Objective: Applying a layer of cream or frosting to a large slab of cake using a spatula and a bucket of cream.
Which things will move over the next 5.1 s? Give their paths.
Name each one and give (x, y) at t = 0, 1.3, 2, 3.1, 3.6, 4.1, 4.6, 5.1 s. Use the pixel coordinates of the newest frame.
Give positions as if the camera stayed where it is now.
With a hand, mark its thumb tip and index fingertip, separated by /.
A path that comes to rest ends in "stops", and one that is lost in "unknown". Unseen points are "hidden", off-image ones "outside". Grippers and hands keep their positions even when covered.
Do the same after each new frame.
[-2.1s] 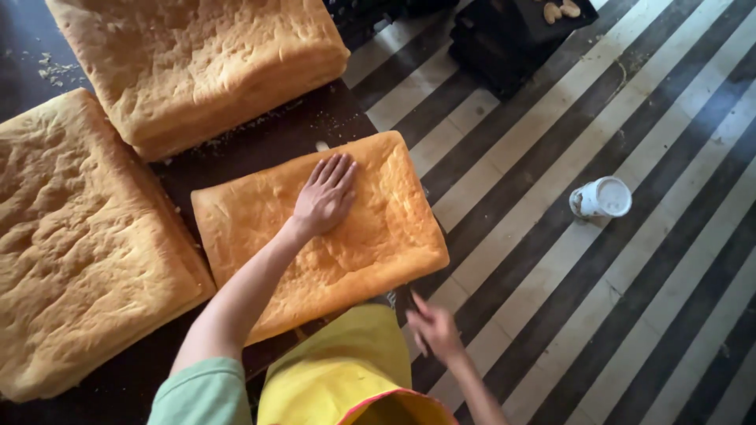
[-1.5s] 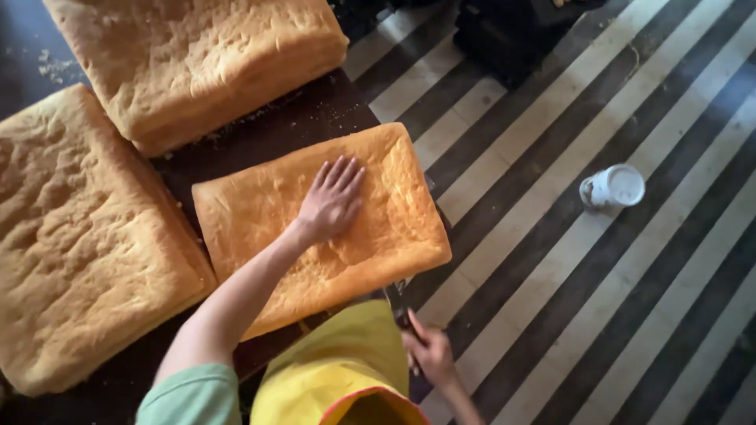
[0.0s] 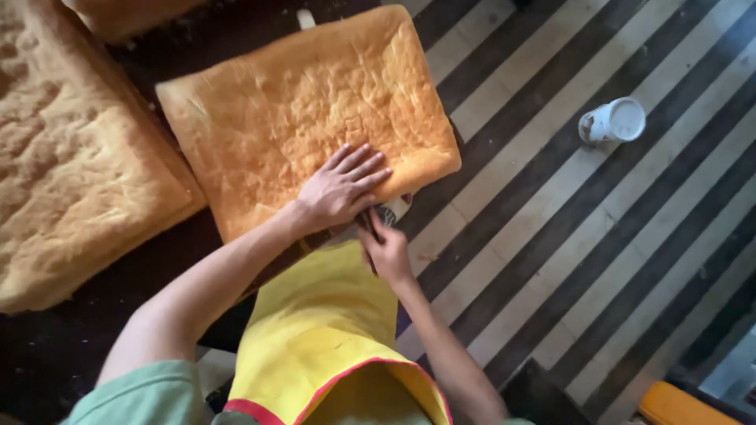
long bread knife with dark handle: (367, 222) (385, 229) (393, 239) (368, 198) (363, 210) (360, 215) (400, 194) (386, 212)
left hand: (375, 198)/(387, 168) (303, 97)/(297, 57) (306, 96)/(295, 53) (350, 173)/(348, 128) (358, 197)/(363, 159) (335, 196)/(342, 163) (316, 227)/(308, 197) (361, 196)/(370, 159)
right hand: (362, 234)/(366, 210) (383, 243)/(385, 220) (399, 261)/(396, 239) (368, 212)/(366, 203) (364, 226)/(364, 200) (358, 230)/(360, 202) (403, 204)/(397, 187) (397, 246)/(397, 221)

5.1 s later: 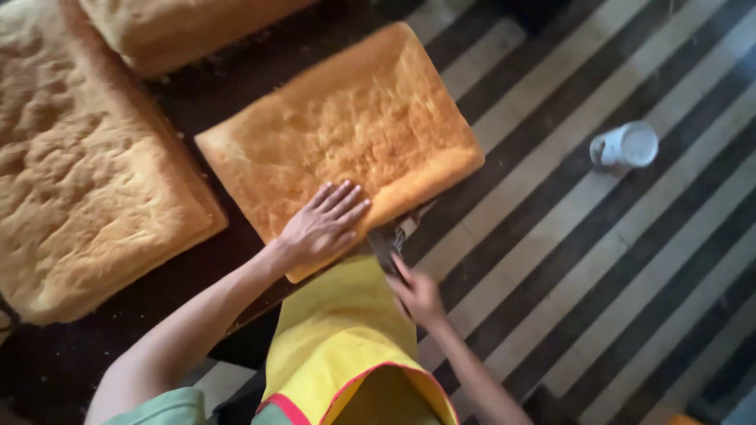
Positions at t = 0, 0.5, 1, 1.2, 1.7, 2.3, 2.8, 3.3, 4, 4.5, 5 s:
long bread knife with dark handle: (380, 248) (362, 253) (364, 244) (373, 262) (370, 252) (368, 236) (374, 247) (367, 257) (359, 233) (357, 244) (351, 263)
left hand: (356, 234)/(366, 198) (356, 232)/(367, 203) (355, 245)/(365, 206) (301, 221)/(294, 185) (272, 155)/(249, 121) (268, 154)/(244, 122) (267, 154)/(249, 122) (263, 151)/(247, 120) (263, 152)/(253, 123) (304, 249)/(302, 221) (312, 242)/(311, 217)
right hand: (390, 281)/(391, 257) (362, 268)/(362, 243) (359, 259)/(362, 231) (384, 300)/(385, 273) (381, 289)/(383, 262) (366, 249)/(366, 235) (370, 256)/(366, 249) (374, 281)/(371, 256) (359, 249)/(355, 228) (367, 269)/(362, 241) (366, 303)/(364, 274)

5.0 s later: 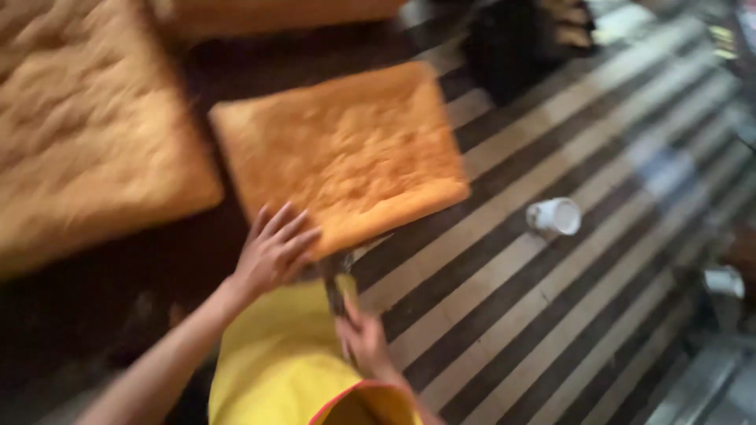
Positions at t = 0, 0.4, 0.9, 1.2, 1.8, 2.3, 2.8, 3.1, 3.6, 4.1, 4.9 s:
long bread knife with dark handle: (332, 283) (289, 281) (329, 267) (322, 250) (326, 264) (341, 274) (335, 268) (345, 270) (349, 250) (352, 243) (330, 239)
left hand: (309, 254)/(315, 230) (296, 257)/(306, 234) (315, 235)/(326, 214) (274, 169)/(251, 139) (267, 153)/(237, 123) (262, 150)/(236, 124) (262, 156)/(238, 129) (263, 155)/(241, 130) (270, 169)/(250, 141) (292, 215)/(270, 183) (307, 224)/(293, 199)
right hand: (340, 324)/(342, 296) (300, 317)/(303, 291) (333, 302)/(335, 274) (325, 278)/(326, 250) (328, 290)/(328, 265) (358, 314)/(355, 286) (334, 284)/(334, 257) (360, 306)/(356, 277) (350, 268)/(346, 242) (354, 263)/(346, 237) (360, 285)/(355, 255)

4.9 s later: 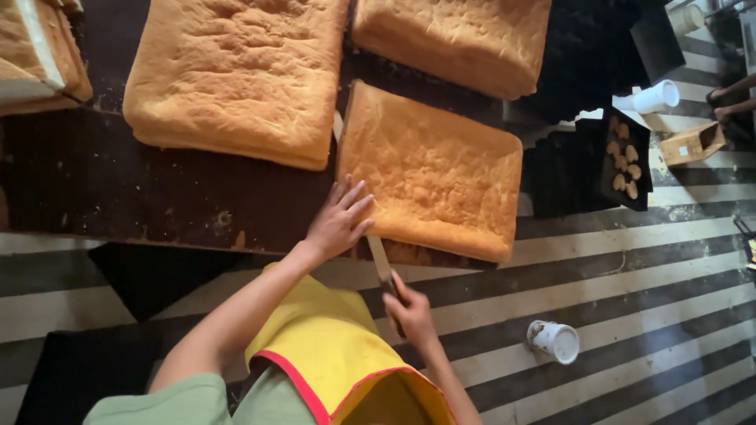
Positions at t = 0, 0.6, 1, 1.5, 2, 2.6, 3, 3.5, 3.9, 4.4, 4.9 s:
long bread knife with dark handle: (376, 248) (367, 256) (361, 257) (358, 276) (313, 233) (245, 93) (211, 51) stops
golden top layer of cake slab: (428, 174) (428, 174) (428, 174) (428, 174) (428, 174) (428, 174) (428, 174) (408, 183) (431, 183) (487, 134) (451, 160)
left hand: (371, 223)/(370, 198) (367, 227)/(372, 209) (364, 223)/(372, 205) (374, 247)/(367, 207) (385, 251)/(363, 206) (373, 311)/(381, 304) (338, 195)/(320, 167) (321, 166)/(321, 175) (353, 164)/(351, 132) (393, 62)/(392, 45) (374, 149)/(369, 102)
right hand: (386, 299)/(389, 272) (391, 348)/(392, 319) (387, 344)/(391, 313) (378, 345)/(380, 315) (366, 345)/(366, 314) (304, 231)/(304, 184) (461, 203)/(481, 194) (492, 206)/(481, 203) (503, 203)/(492, 189) (595, 144)/(578, 124) (527, 191)/(514, 173)

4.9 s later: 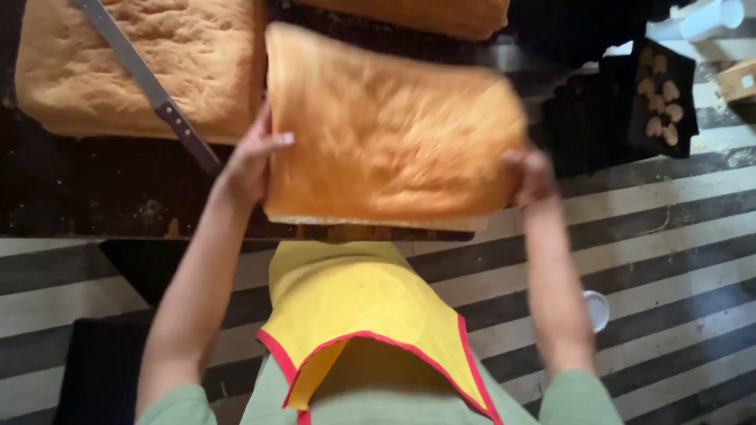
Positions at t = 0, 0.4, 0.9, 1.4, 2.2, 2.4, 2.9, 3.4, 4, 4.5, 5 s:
golden top layer of cake slab: (392, 136) (385, 156) (385, 169) (420, 99) outside outside outside outside outside outside outside
left hand: (293, 141)/(290, 84) (292, 151)/(286, 121) (294, 138)/(307, 132) (315, 79)/(319, 18) outside outside outside outside outside outside outside
right hand: (506, 155)/(494, 133) (489, 174)/(488, 150) (490, 152)/(472, 154) (535, 112)/(526, 79) (518, 9)/(499, 19) outside outside outside outside outside (527, 7)/outside

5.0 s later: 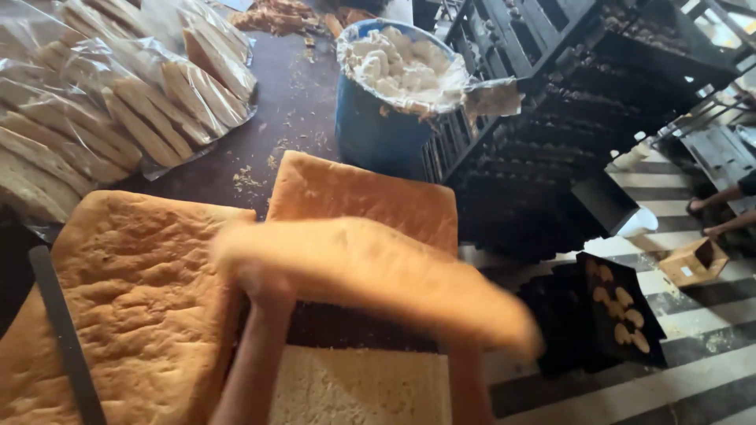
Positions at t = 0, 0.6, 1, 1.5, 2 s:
golden top layer of cake slab: (376, 277) (366, 289) (369, 232) (370, 235) (376, 238)
left hand: (241, 206)/(241, 182) (271, 245)/(299, 244) (260, 205)/(268, 181) (281, 213)/(281, 199) (261, 198)/(272, 200)
right hand: (462, 277)/(492, 268) (451, 294)/(454, 272) (483, 220)/(467, 212) (464, 229)/(465, 214) (478, 218)/(471, 210)

